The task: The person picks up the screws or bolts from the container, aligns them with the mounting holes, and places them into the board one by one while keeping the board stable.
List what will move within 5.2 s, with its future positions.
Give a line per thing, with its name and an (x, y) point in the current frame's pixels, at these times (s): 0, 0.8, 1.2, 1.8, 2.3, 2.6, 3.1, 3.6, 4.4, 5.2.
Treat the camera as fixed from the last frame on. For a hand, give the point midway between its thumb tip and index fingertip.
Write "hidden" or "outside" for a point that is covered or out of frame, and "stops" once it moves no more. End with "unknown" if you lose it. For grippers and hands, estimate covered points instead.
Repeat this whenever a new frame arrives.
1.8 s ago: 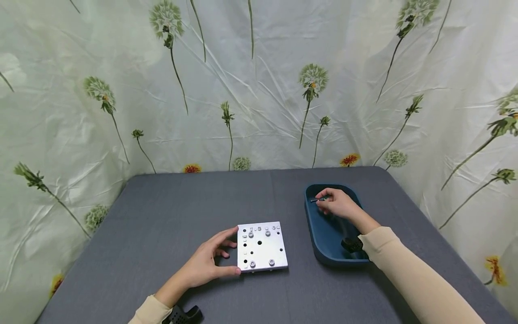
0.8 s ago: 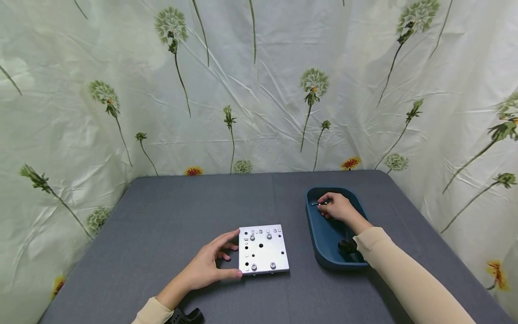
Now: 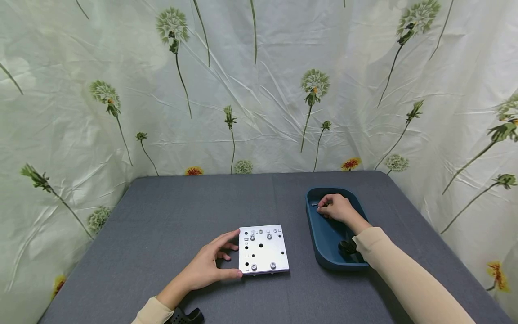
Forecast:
small silver screw: hidden (316, 210) (314, 207) (313, 204) (312, 202) (308, 199) (299, 198) (290, 200) (274, 209) (263, 216)
right hand: (317, 211) (314, 212) (311, 206) (311, 202) (310, 199) (305, 198) (297, 199) (287, 201) (272, 208) (261, 215)

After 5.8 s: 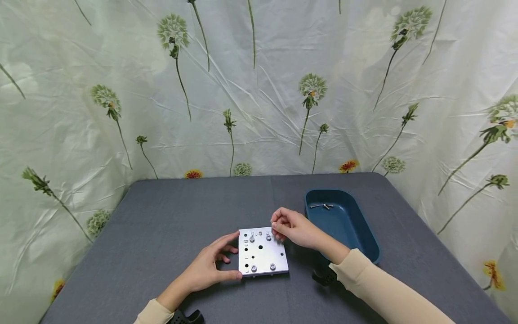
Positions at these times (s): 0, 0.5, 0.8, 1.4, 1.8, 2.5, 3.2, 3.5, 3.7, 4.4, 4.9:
small silver screw: (272, 226) (278, 231) (278, 233) (279, 234) (278, 234) (278, 234) hidden hidden hidden hidden (279, 237)
right hand: (270, 226) (275, 230) (276, 232) (276, 235) (275, 236) (275, 237) (273, 239) (272, 239) (271, 239) (271, 238) (273, 235)

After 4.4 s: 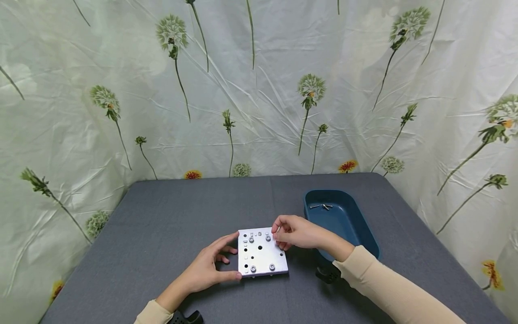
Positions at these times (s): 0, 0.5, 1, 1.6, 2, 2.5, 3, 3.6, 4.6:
right hand: (270, 238) (273, 235) (276, 229) (283, 224) (287, 222) (293, 218) (303, 211) (318, 201) (321, 202)

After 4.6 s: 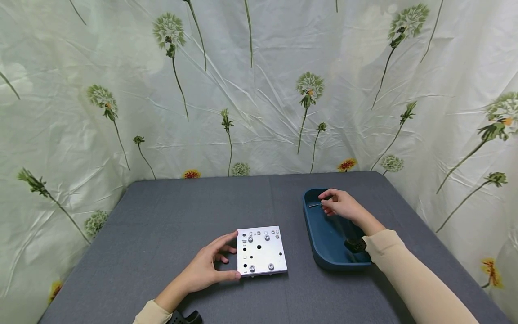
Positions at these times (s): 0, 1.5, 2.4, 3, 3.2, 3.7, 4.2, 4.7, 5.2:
right hand: (320, 201) (329, 212) (327, 216) (329, 216) (330, 215) (330, 213) (331, 211) stops

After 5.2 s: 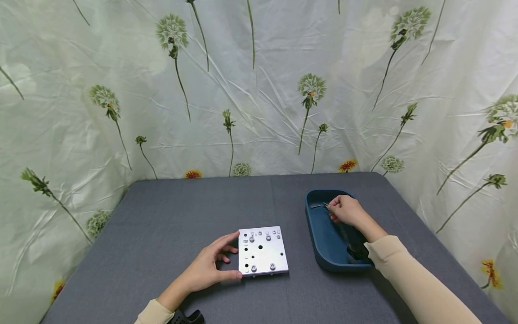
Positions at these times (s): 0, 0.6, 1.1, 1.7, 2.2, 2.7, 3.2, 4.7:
small silver screw: (325, 204) (322, 204) (317, 203) (312, 203) (305, 203) (301, 205) (297, 207) (274, 214)
right hand: (328, 210) (324, 208) (319, 208) (313, 208) (307, 208) (303, 210) (298, 211) (275, 217)

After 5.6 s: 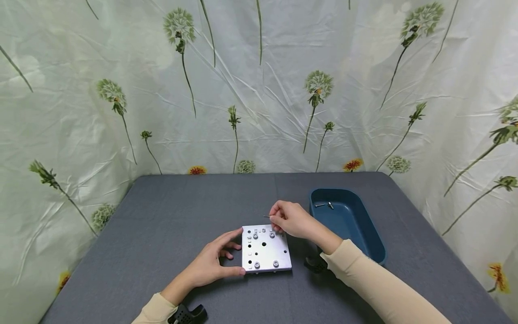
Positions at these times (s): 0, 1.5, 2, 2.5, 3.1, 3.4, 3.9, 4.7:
small silver screw: (267, 217) (256, 227) (251, 230) stops
right hand: (268, 221) (256, 229) (252, 231) (250, 231) (246, 229) (248, 228) (252, 225) (272, 216)

